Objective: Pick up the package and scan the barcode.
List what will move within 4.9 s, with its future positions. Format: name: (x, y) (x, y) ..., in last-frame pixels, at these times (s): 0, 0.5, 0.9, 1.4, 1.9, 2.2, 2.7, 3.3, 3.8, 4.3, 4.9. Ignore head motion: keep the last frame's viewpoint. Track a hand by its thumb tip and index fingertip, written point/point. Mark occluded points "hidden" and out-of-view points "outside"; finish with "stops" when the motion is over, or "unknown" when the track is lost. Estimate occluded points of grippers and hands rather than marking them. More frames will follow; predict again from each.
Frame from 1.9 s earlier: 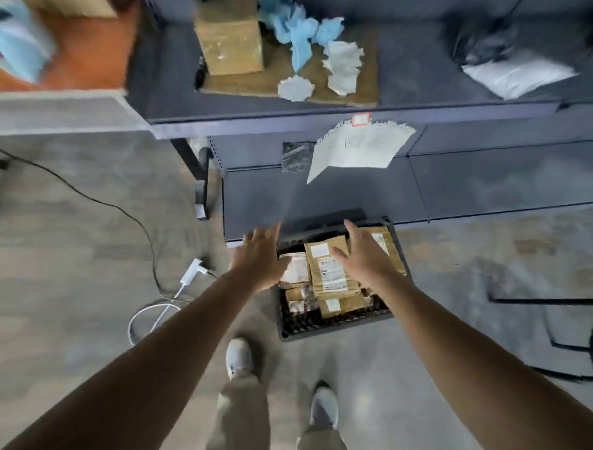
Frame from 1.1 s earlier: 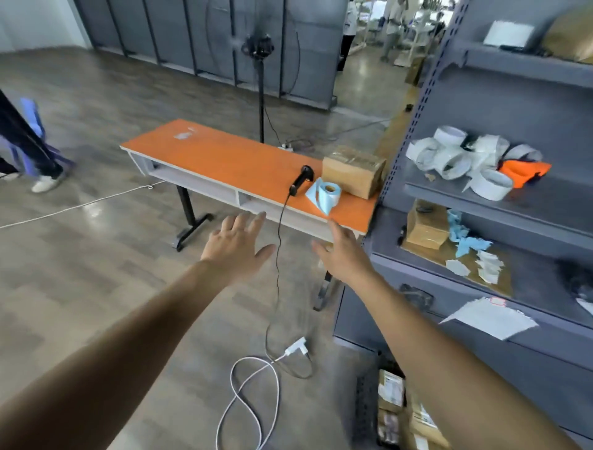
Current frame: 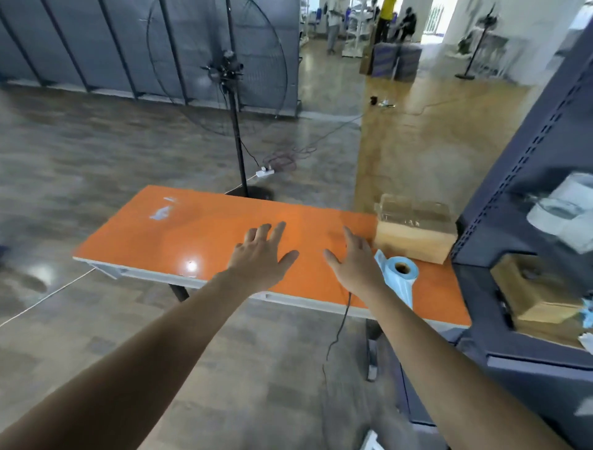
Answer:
cardboard box with shipping label: (415, 229) (415, 229) (415, 229) (408, 219) (348, 190) (309, 195) (286, 201) (296, 218) (295, 219) (310, 227) (317, 230)
left hand: (294, 248)/(281, 218) (346, 196)/(341, 179) (384, 206)/(380, 192) (397, 216)/(388, 198) (332, 157)/(320, 152) (289, 167)/(282, 160) (268, 193)/(266, 171) (267, 191)/(268, 188) (269, 199)/(266, 200) (289, 213)/(278, 220) (306, 217)/(292, 210)
right hand: (325, 248)/(345, 224) (377, 211)/(403, 201) (421, 215)/(445, 209) (433, 215)/(457, 217) (370, 168)/(393, 166) (330, 173)/(354, 173) (295, 213)/(312, 187) (316, 196)/(329, 185) (321, 215)/(337, 208) (327, 217)/(340, 210) (351, 243)/(363, 239)

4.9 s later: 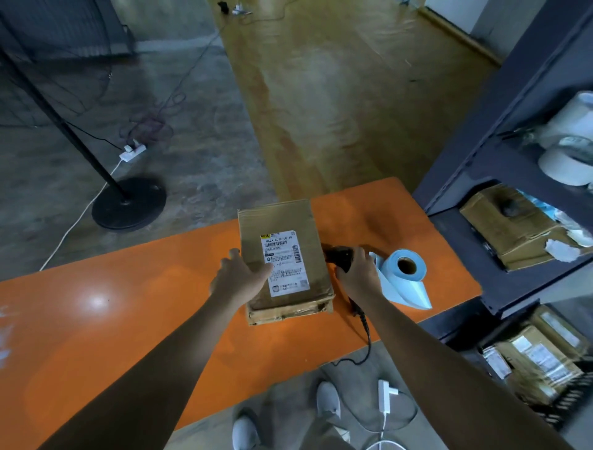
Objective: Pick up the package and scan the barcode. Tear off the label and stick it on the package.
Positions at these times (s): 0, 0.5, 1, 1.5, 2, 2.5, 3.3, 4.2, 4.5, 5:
black barcode scanner: (347, 271) (352, 247) (301, 251) (296, 261) (330, 256) (361, 266) (365, 291) stops
blue label roll: (404, 273) (404, 273) (404, 273) (404, 273) (404, 273) (404, 273) (412, 273) (408, 259) (409, 243) (404, 225)
left hand: (270, 263)/(237, 254) (276, 259)/(236, 238) (262, 269)/(224, 238) (261, 276)/(227, 243) (279, 265)/(245, 233) (331, 257)/(305, 220) (362, 260)/(342, 225) (378, 264)/(368, 238) (387, 249)/(372, 239) (397, 241)/(375, 203)
right hand: (341, 266)/(350, 250) (340, 235)/(346, 246) (287, 246)/(291, 258) (284, 254)/(286, 269) (316, 249)/(318, 261) (350, 250)/(361, 259) (378, 263)/(393, 255) (406, 261)/(411, 235) (409, 253)/(422, 218) (409, 235)/(412, 203)

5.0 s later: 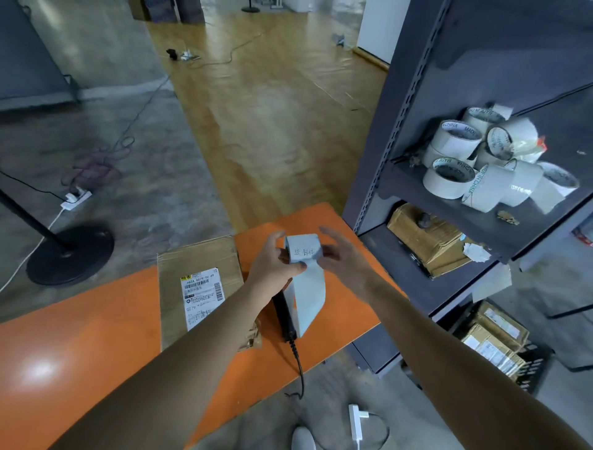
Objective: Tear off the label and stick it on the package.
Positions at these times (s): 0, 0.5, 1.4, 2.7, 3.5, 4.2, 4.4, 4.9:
blue label roll: (303, 252) (295, 254) (306, 258) (336, 266) (342, 285) (348, 289) stops
small white label sticker: (304, 250) (295, 249) (303, 245) (326, 246) (313, 267) (270, 273) (239, 282) (217, 319)
left hand: (306, 267)/(285, 233) (295, 266)/(282, 227) (288, 247)/(290, 246) (313, 250)/(312, 243) (299, 271)/(299, 267) (247, 280)/(255, 286) (217, 283)/(217, 286) (188, 325)/(195, 320)
right hand: (317, 260)/(318, 229) (312, 240)/(309, 236) (318, 237)/(315, 233) (341, 265)/(353, 233) (347, 297)/(347, 283) (289, 259)/(289, 259) (251, 267)/(254, 269) (230, 299)/(236, 309)

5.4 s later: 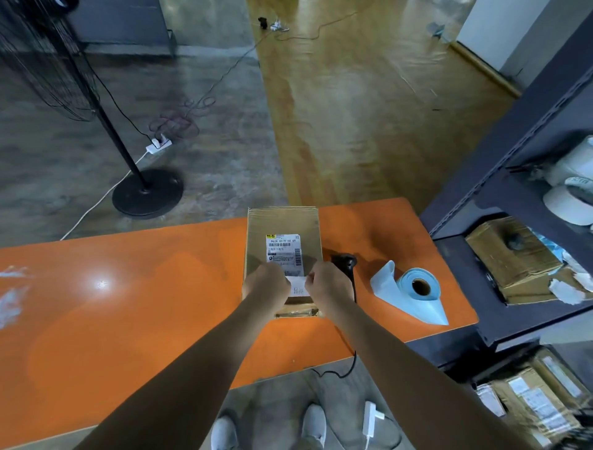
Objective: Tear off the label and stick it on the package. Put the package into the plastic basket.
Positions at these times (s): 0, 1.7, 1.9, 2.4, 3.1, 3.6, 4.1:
cardboard box with shipping label: (284, 258) (305, 259) (352, 296) outside outside outside outside
small white label sticker: (296, 286) (314, 289) (355, 336) outside outside outside outside
left hand: (277, 276)/(275, 284) (276, 287)/(254, 257) (314, 332)/(296, 290) outside outside outside outside
right hand: (310, 274)/(314, 278) (346, 267)/(352, 267) (397, 321)/(407, 322) outside outside outside outside

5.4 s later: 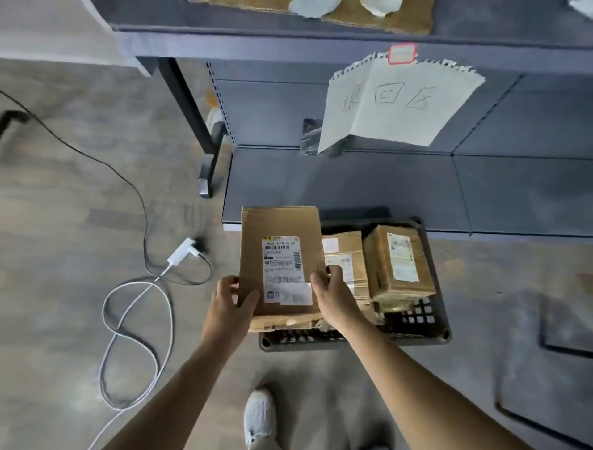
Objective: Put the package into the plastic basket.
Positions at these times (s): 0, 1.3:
left hand: (253, 291)/(239, 280) (269, 286)/(245, 267)
right hand: (312, 271)/(319, 274) (313, 269)/(325, 260)

